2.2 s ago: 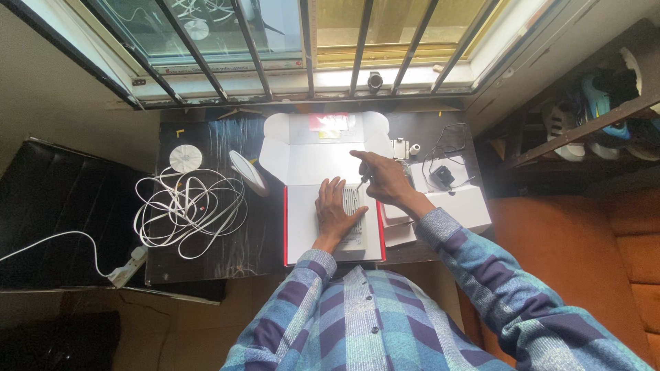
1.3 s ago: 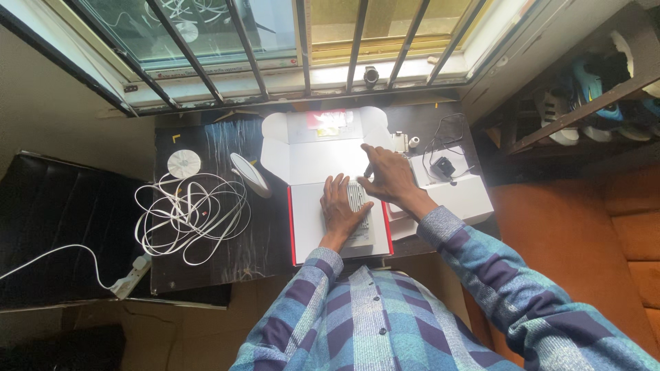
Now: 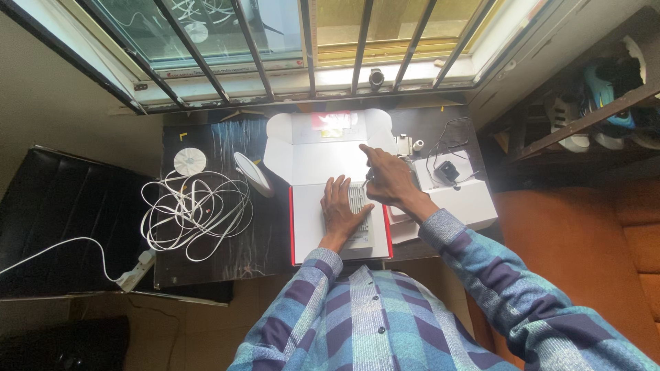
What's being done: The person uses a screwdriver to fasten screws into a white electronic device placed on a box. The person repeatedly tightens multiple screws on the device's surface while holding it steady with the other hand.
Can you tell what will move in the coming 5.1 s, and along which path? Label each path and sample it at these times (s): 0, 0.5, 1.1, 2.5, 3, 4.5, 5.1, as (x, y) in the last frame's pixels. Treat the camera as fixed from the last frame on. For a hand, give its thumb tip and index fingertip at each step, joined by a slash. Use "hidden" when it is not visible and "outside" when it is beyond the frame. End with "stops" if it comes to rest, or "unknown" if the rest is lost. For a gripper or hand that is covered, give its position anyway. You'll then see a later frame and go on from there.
right hand: (372, 179)/(365, 145) (373, 178)/(362, 147) (363, 177)/(366, 148) (369, 174)/(371, 167) (370, 173)/(372, 169) (378, 173)/(371, 163) (365, 175)/(366, 167)

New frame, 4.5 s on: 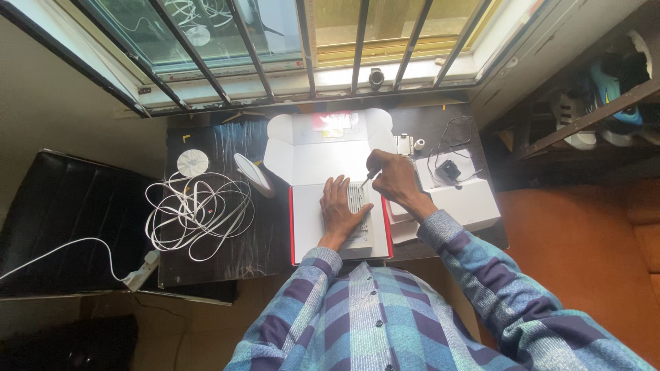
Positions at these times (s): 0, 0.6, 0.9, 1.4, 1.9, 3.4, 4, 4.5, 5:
black-handled screwdriver: (371, 173) (371, 171) (375, 169) (381, 168) (401, 168) (490, 196) (446, 186) (384, 182) (354, 182)
left hand: (371, 207)/(347, 180) (371, 208)/(346, 180) (372, 208)/(348, 180) (371, 208)/(348, 180) (373, 209)/(349, 179) (436, 190)/(434, 186) (408, 204)/(413, 197) (355, 200)/(354, 197) (331, 196)/(327, 187)
right hand: (377, 173)/(371, 164) (365, 175)/(366, 167) (369, 171)/(371, 167) (377, 172)/(378, 166) (397, 169)/(395, 165) (494, 191)/(486, 193) (445, 185)/(441, 183) (378, 184)/(375, 184) (344, 184)/(347, 180)

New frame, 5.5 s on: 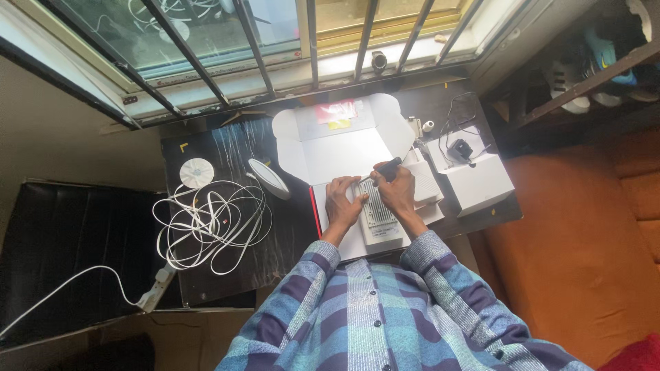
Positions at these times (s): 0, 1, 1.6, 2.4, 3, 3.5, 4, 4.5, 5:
black-handled screwdriver: (384, 169) (382, 161) (378, 166) (373, 171) (371, 170) (366, 171) (360, 165) (364, 173) (366, 167)
left hand: (367, 198)/(360, 179) (365, 196)/(358, 180) (368, 196)/(358, 182) (368, 196)/(357, 182) (365, 179)/(366, 175) (361, 177)/(358, 175) (358, 179)/(358, 175) (358, 184)/(350, 170) (367, 194)/(352, 180)
right hand: (374, 172)/(376, 168) (374, 164)/(375, 163) (369, 171)/(374, 168) (361, 175)/(373, 173) (361, 174)/(366, 174) (364, 175)/(361, 174) (358, 176)/(362, 164) (363, 168)/(376, 170) (375, 172)/(367, 169)

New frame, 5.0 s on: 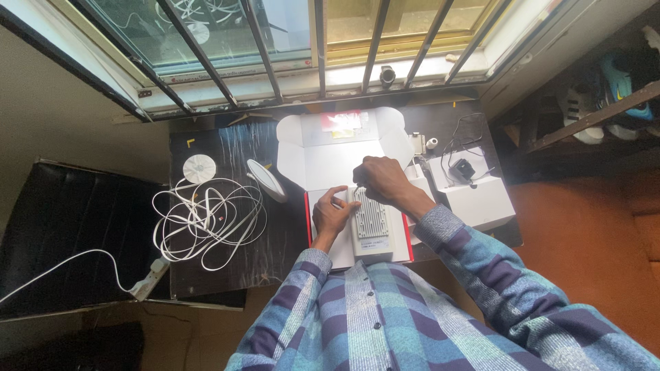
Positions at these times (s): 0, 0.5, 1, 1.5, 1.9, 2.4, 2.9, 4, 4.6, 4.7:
right hand: (367, 184)/(360, 181) (356, 182)/(351, 154) (358, 181)/(364, 164) (361, 192)/(349, 153) (359, 178)/(353, 153) (349, 177)/(357, 159) (361, 184)/(348, 151) (350, 181)/(356, 163) (355, 188)/(353, 160) (351, 180)/(358, 165)

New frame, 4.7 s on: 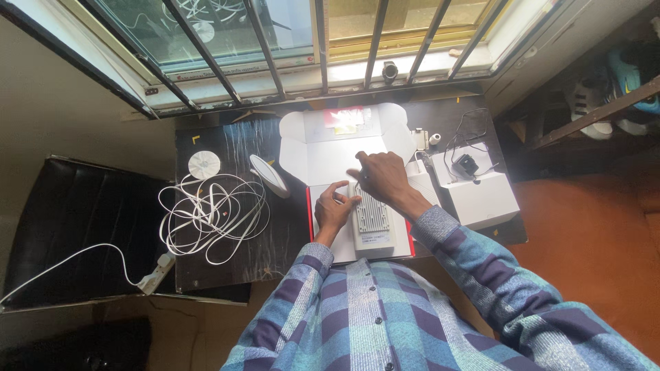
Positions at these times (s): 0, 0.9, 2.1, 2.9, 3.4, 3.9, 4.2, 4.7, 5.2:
black-handled screwdriver: (361, 175) (361, 170) (363, 174) (365, 171) (365, 173) (358, 170) (383, 158) (387, 195) (387, 195)
left hand: (360, 199)/(346, 184) (358, 198)/(346, 185) (360, 200)/(352, 189) (360, 199)/(353, 188) (361, 199)/(354, 187) (362, 199)/(354, 188) (359, 200)/(353, 188) (350, 192)/(352, 186) (351, 189)/(349, 189)
right hand: (352, 175)/(359, 160) (361, 174)/(356, 146) (358, 176)/(359, 155) (362, 173)/(360, 152) (354, 177)/(360, 163) (357, 175)/(355, 168) (375, 170)/(382, 164) (386, 203)/(393, 202) (386, 204)/(393, 203)

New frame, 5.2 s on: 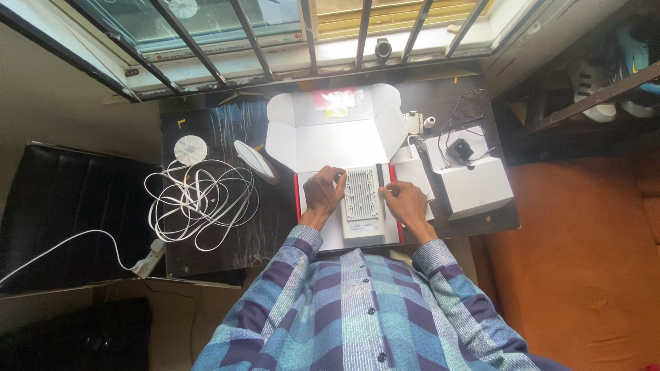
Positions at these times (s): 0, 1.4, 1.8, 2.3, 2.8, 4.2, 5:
black-handled screwdriver: (381, 182) (381, 182) (381, 182) (381, 182) (381, 182) (402, 191) (384, 173)
left hand: (344, 175)/(342, 174) (378, 177)/(379, 184) (394, 182)/(396, 190) (413, 194)/(414, 190) (387, 201)/(387, 196) (357, 213)/(351, 208) (364, 202)/(367, 197)
right hand: (380, 190)/(388, 188) (383, 183)/(384, 177) (402, 183)/(400, 182) (459, 163)/(461, 168) (443, 167)/(440, 167) (403, 195)/(403, 198) (388, 171)/(380, 182)

